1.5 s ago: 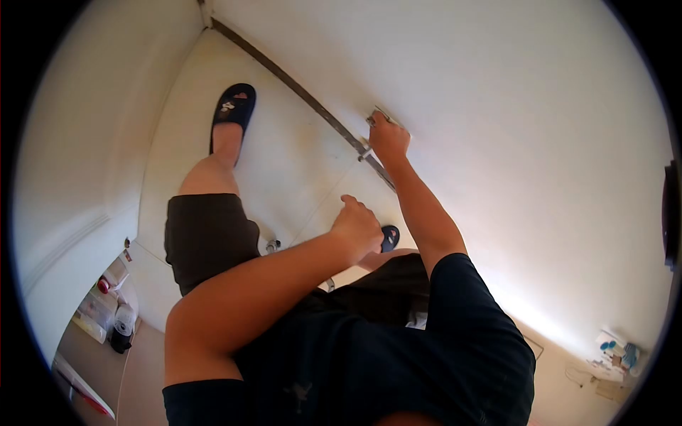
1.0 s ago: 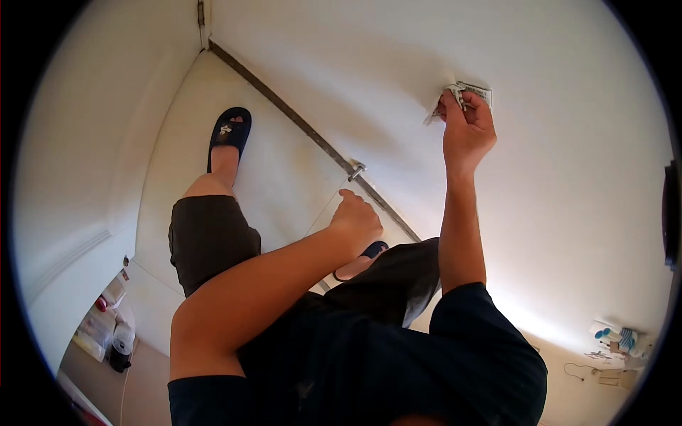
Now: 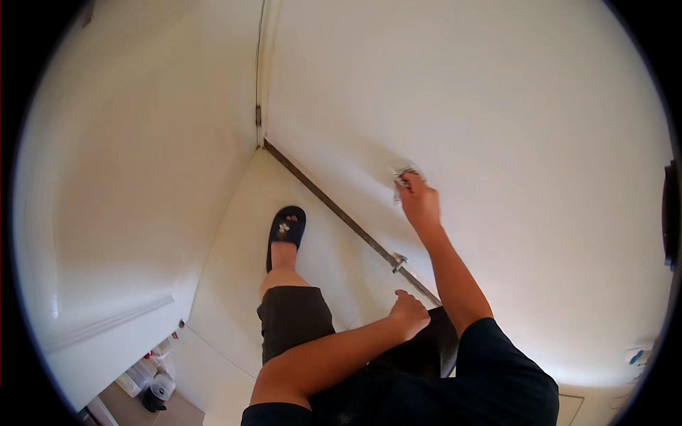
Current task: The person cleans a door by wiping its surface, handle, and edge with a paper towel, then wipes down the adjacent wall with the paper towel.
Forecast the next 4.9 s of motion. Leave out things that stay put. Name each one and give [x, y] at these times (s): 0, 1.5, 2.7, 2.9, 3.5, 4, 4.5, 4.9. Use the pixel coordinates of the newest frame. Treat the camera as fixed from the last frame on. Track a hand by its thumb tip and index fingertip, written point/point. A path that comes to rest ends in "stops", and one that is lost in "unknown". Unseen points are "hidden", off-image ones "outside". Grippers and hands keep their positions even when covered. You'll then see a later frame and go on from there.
patterned paper towel: [406, 179] outside hidden outside hidden hidden hidden hidden
left hand: [413, 318]/[412, 314] [420, 253]/[426, 247] [423, 244]/[419, 234] [421, 243]/[416, 231] [421, 244]/[417, 234] [421, 241]/[415, 229] [407, 259]/[403, 244] [435, 246]/[433, 229]
right hand: [401, 180]/[405, 174] outside unknown

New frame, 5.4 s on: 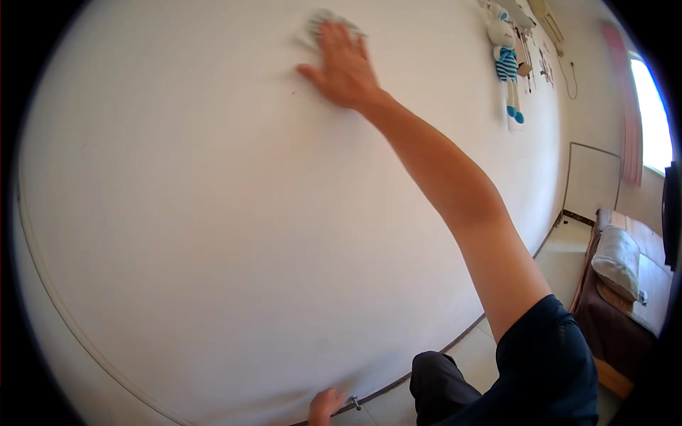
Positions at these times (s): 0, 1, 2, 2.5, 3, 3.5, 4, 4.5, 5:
patterned paper towel: [331, 30] [175, 76] [156, 115] [461, 108] [445, 104] [134, 251] [129, 236] [410, 80] [370, 60]
left hand: [344, 391]/[335, 388] [331, 403]/[322, 401] [332, 397]/[326, 394] [380, 414]/[373, 410] [380, 418]/[373, 416] [363, 423]/[356, 422] [342, 423]/[334, 421] [373, 424]/[364, 421] [373, 419]/[364, 419]
right hand: [298, 64]/[326, 21] [136, 134]/[158, 72] [159, 172]/[142, 126] [441, 119]/[459, 99] [429, 87]/[442, 88] [149, 310]/[125, 266] [145, 291]/[123, 254] [379, 98]/[397, 69] [314, 72]/[352, 43]

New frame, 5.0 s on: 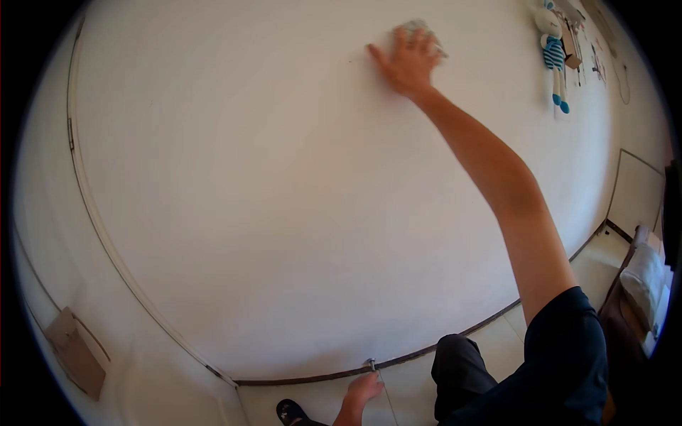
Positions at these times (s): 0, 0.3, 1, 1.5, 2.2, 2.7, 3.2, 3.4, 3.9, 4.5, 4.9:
patterned paper towel: [418, 37] [232, 155] [259, 153] [318, 128] [319, 132] [414, 79] [425, 50] [330, 45] [224, 159] [445, 24] [540, 141]
left hand: [383, 381]/[375, 380] [382, 371]/[375, 369] [365, 371]/[358, 368] [390, 392]/[382, 387] [393, 383]/[385, 380] [406, 385]/[398, 380] [403, 384]/[396, 378] [406, 375]/[399, 371] [405, 379]/[397, 373] [403, 394]/[396, 390] [404, 406]/[402, 398]
right hand: [368, 45]/[402, 21] [229, 215]/[216, 171] [267, 206]/[252, 176] [326, 153]/[321, 145] [296, 167]/[290, 129] [380, 98]/[391, 61] [394, 50]/[423, 29] [292, 62]/[316, 23] [231, 204]/[208, 174] [424, 28]/[436, 1] [532, 133]/[544, 128]

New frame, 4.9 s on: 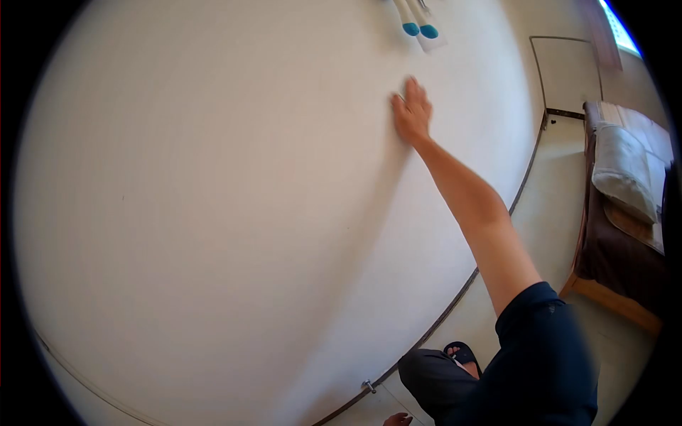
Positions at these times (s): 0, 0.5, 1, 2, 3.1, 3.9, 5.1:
patterned paper towel: [410, 96] [415, 128] [145, 228] [134, 212] [160, 222] [322, 109] [138, 362]
left hand: [409, 419]/[406, 411] outside outside outside outside outside outside
right hand: [394, 93]/[410, 75] [402, 119]/[425, 112] [140, 264]/[122, 222] [125, 233]/[116, 184] [166, 271]/[139, 222] [301, 123]/[327, 85] [159, 377]/[131, 366]

